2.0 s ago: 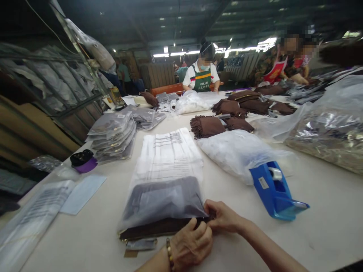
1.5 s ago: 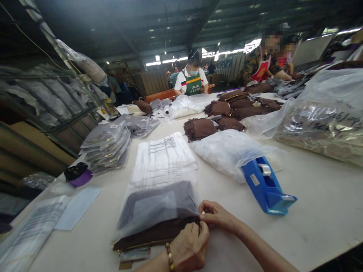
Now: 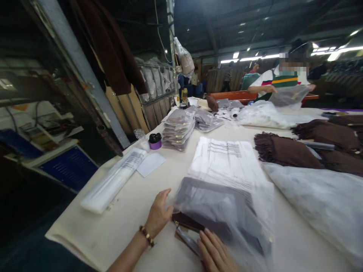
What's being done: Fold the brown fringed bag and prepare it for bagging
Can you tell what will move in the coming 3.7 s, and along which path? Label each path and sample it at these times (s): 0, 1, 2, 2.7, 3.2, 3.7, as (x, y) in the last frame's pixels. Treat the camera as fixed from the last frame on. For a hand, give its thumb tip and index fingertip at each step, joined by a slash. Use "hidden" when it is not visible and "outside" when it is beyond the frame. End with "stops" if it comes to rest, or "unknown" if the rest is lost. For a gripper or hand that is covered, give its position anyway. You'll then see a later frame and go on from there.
brown zippered bag: hidden (216, 203) (211, 193) (210, 193) (219, 194) (218, 200)
translucent plastic packaging bag: (222, 212) (217, 200) (214, 191) (212, 190) (220, 192) (221, 199)
left hand: (172, 205)/(173, 191) (170, 201)/(170, 203) (188, 224)/(188, 218) unknown

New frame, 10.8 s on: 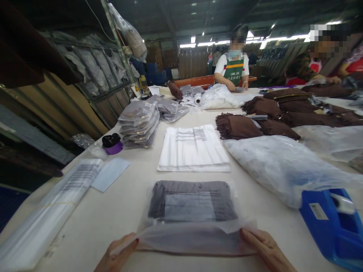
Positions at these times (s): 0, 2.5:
brown zippered bag: (192, 202) (190, 212)
right hand: (241, 232)/(232, 238) (254, 235)/(257, 244)

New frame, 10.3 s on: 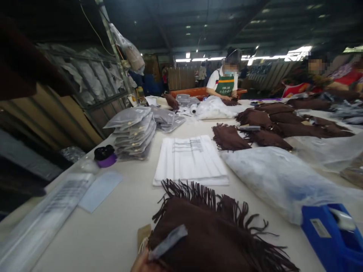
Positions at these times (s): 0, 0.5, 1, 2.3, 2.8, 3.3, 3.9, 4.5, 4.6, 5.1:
brown fringed bag: (207, 238) (209, 247) (220, 237) (190, 259) (190, 263) (194, 258) (192, 259) (194, 259) stops
left hand: (154, 228)/(170, 220) outside/(190, 250) (150, 223)/(158, 229) outside/(213, 263) outside outside (135, 258)/(136, 252) (147, 240)/(140, 252) (135, 250)/(129, 261) outside

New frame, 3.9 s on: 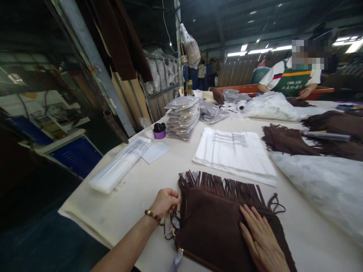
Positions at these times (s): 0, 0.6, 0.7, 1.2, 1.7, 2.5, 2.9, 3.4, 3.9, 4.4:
left hand: (176, 201)/(177, 197) (184, 195)/(179, 199) (176, 197)/(172, 200) (160, 230)/(170, 225) (170, 212)/(179, 215) (173, 227)/(174, 224) (166, 207)/(171, 211) (165, 232)/(164, 239) (168, 238)/(165, 239) (170, 237)/(170, 241)

